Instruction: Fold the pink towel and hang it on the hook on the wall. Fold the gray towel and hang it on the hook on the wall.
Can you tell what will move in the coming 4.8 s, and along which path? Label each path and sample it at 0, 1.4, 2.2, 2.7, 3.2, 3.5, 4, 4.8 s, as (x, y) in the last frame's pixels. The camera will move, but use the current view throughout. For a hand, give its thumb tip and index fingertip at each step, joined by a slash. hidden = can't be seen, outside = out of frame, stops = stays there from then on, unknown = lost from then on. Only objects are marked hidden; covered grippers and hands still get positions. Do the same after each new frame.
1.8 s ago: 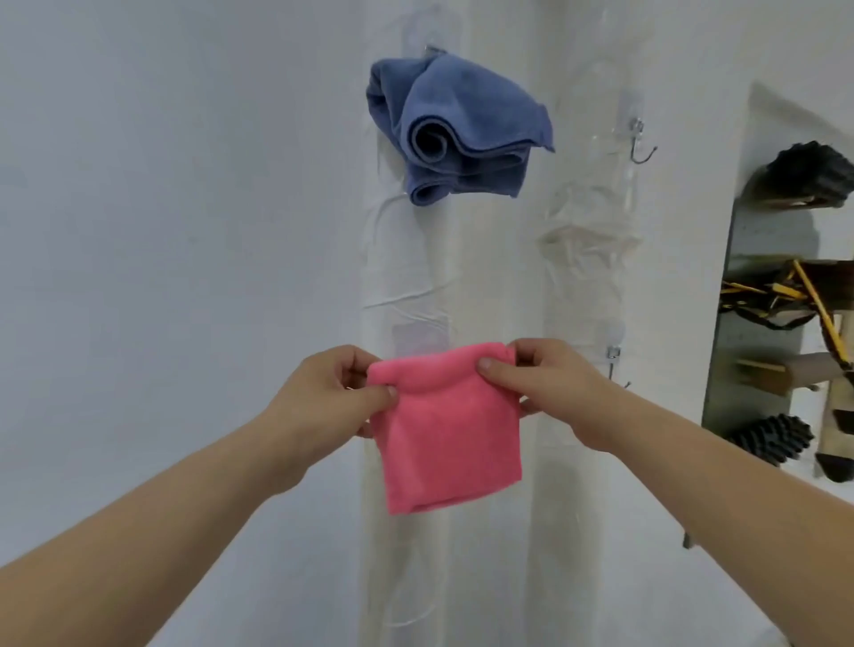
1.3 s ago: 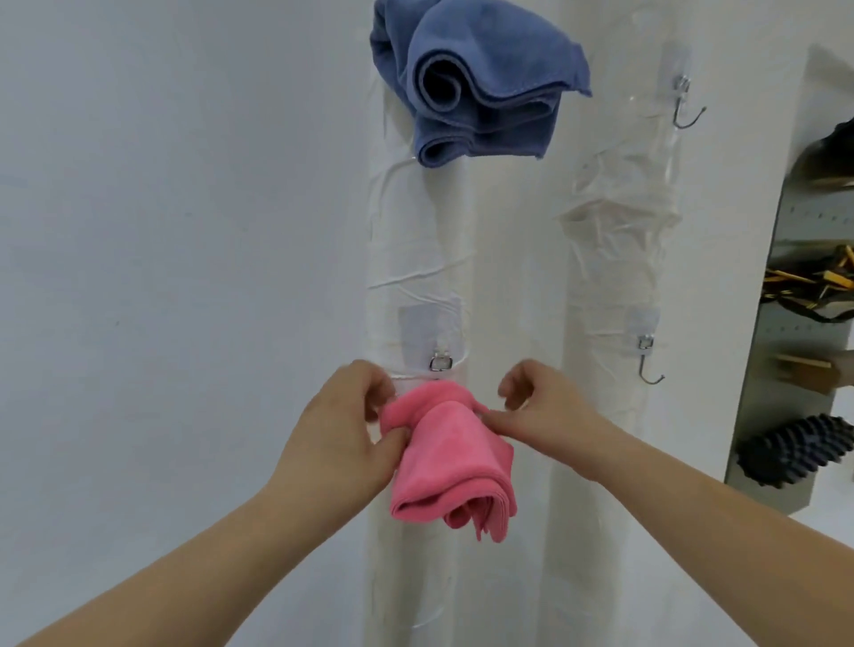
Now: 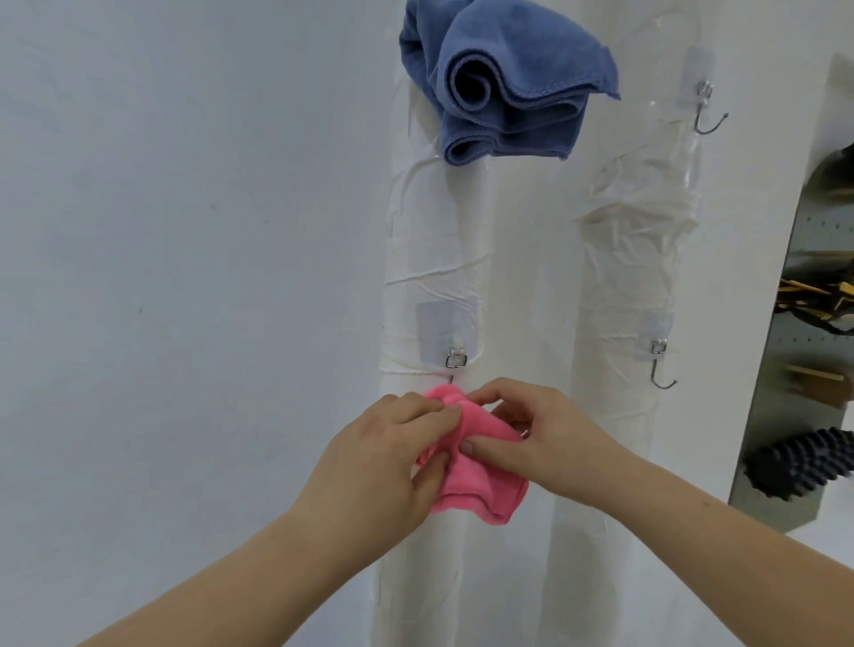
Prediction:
larger pink towel: (470, 460) (537, 394) stops
left hand: (445, 454)/(462, 418) outside unknown
right hand: (466, 444)/(459, 410) outside unknown

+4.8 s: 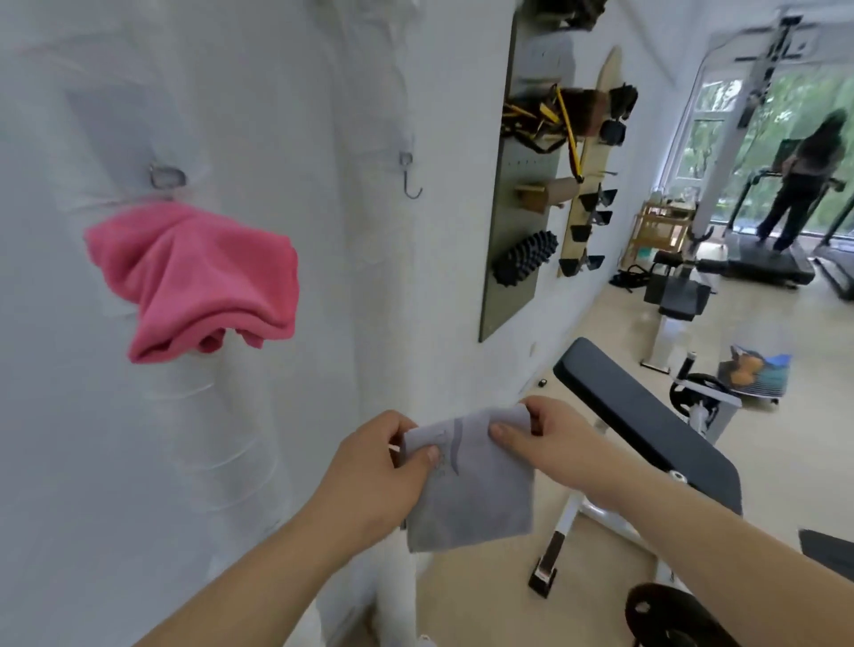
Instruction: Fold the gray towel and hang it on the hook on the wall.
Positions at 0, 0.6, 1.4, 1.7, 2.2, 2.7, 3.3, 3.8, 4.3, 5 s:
gray towel: (468, 480) (446, 217) (441, 233) (444, 236) (451, 236) (447, 238) (448, 229) (443, 237) (444, 232) (434, 228)
left hand: (428, 442)/(422, 450) (414, 176)/(413, 162) (388, 205)/(391, 206) (413, 176)/(413, 186) (414, 192)/(418, 204) (423, 196)/(422, 196) (422, 189)/(419, 204) (397, 219)/(412, 213) (407, 201)/(406, 201) (392, 201)/(397, 194)
right hand: (486, 422)/(507, 436) (463, 166)/(469, 167) (435, 183)/(420, 186) (420, 187)/(415, 187) (440, 193)/(424, 190) (435, 198)/(417, 192) (433, 181)/(412, 174) (433, 202)/(402, 197) (436, 185)/(408, 179) (459, 191)/(423, 173)

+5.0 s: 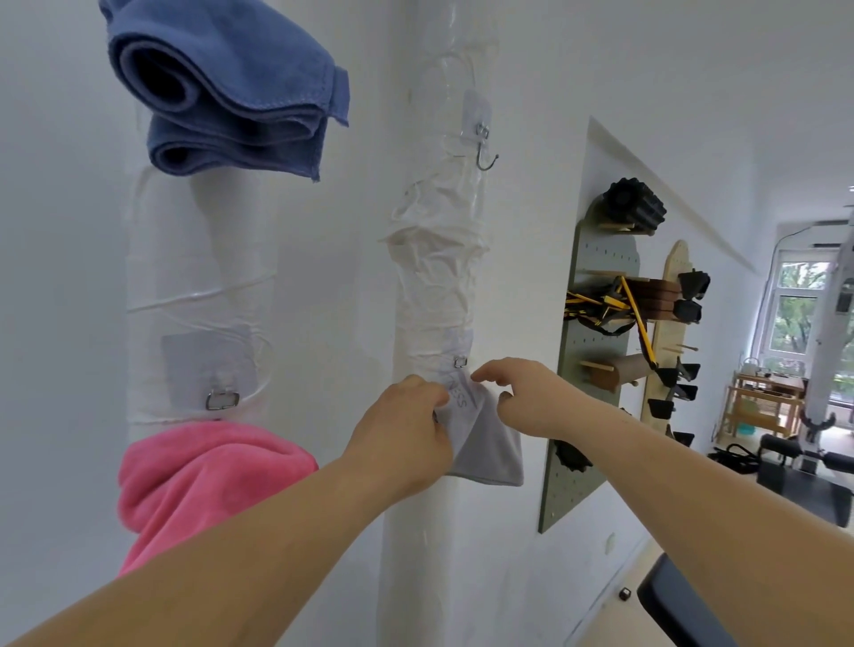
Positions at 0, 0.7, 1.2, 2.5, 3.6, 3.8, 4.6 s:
gray towel: (479, 438) (485, 426) (488, 447) (487, 440) (498, 452) (495, 451) (491, 445)
left hand: (433, 415)/(441, 403) (443, 390)/(457, 390) (472, 403)/(481, 393) (452, 405)/(467, 417) (457, 407)/(459, 417) (462, 405)/(476, 401) (455, 405)/(457, 417)
right hand: (509, 401)/(473, 376) (492, 374)/(484, 364) (488, 388)/(472, 384) (481, 385)/(457, 378) (467, 396)/(457, 392) (463, 388)/(461, 396) (485, 405)/(461, 380)

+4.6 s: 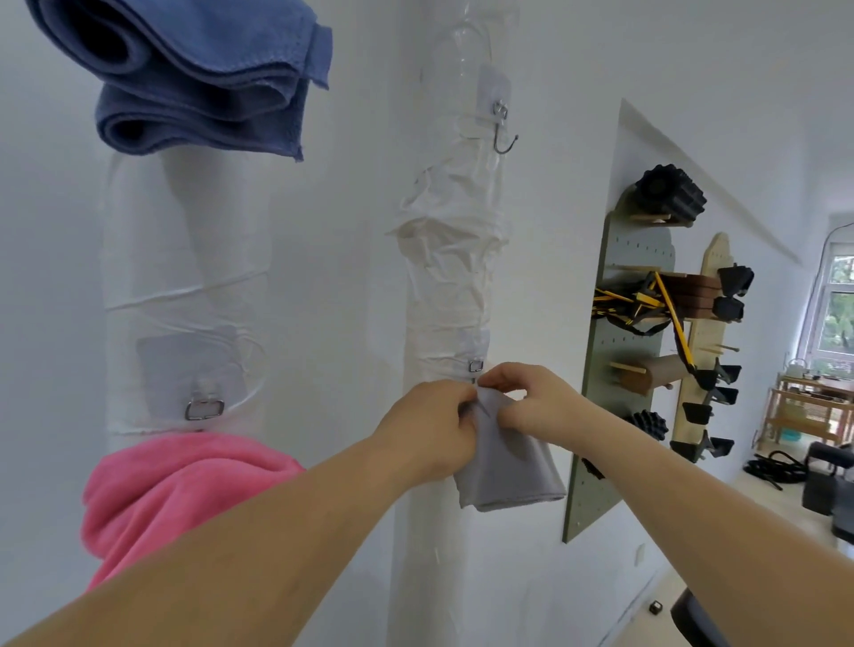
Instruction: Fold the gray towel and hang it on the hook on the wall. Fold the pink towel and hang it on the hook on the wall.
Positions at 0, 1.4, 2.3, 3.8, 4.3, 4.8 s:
gray towel: (508, 460) (506, 453) (495, 430) stops
left hand: (468, 414)/(470, 428) (477, 406)/(474, 415) outside unknown
right hand: (502, 414)/(476, 385) (496, 401)/(475, 382) outside unknown

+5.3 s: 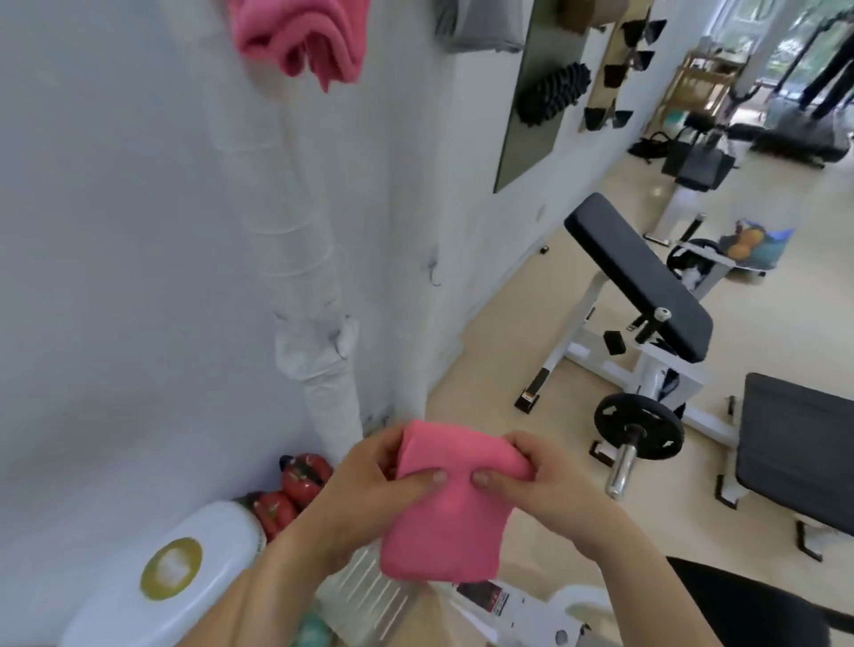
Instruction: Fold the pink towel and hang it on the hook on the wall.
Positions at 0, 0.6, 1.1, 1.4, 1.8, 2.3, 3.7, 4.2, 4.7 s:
smaller pink towel: (451, 504) (380, 387) (355, 375) (359, 384) (360, 384) (365, 384) (355, 371) (360, 366) (360, 366)
left hand: (446, 476)/(445, 442) (347, 362)/(339, 360) (314, 357)/(319, 361) (315, 365)/(315, 367) (345, 361)/(344, 352) (339, 346)/(345, 357) (341, 351)/(346, 362) (359, 379)/(364, 388) (502, 529)/(508, 519)
right hand: (474, 479)/(482, 456) (385, 341)/(382, 337) (357, 336)/(360, 337) (357, 338)/(366, 329) (360, 358)/(349, 357) (351, 360)/(346, 357) (360, 350)/(350, 343) (384, 355)/(379, 356) (545, 515)/(534, 515)

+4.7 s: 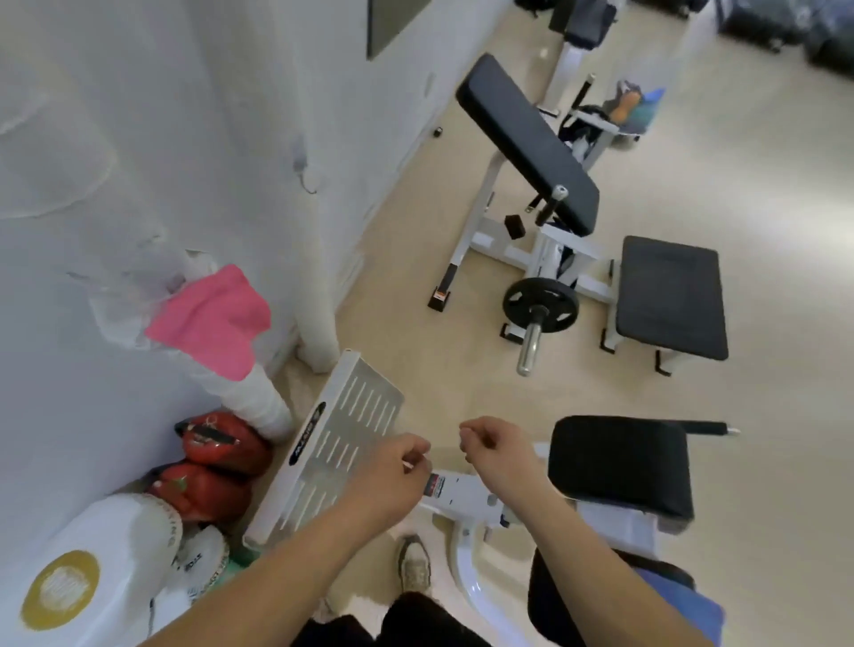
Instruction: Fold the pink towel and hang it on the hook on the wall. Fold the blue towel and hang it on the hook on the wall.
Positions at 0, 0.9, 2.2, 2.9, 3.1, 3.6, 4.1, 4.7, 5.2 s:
small blue towel: (687, 604) outside (398, 377) (333, 148) (321, 157) (331, 168) (326, 175) (325, 173) (318, 171)
left hand: (426, 459)/(431, 445) outside/(646, 641) (350, 374)/(353, 364) (292, 188)/(297, 181) (285, 182)/(292, 182) (317, 190)/(305, 198) (320, 236)/(311, 196) (308, 191)/(308, 185) (320, 207)/(310, 177)
right hand: (466, 433)/(456, 434) outside/(696, 643) (413, 346)/(414, 324) (338, 161)/(338, 155) (328, 162)/(328, 159) (320, 176)/(310, 165) (317, 200)/(312, 191) (319, 198)/(308, 197) (321, 208)/(302, 188)

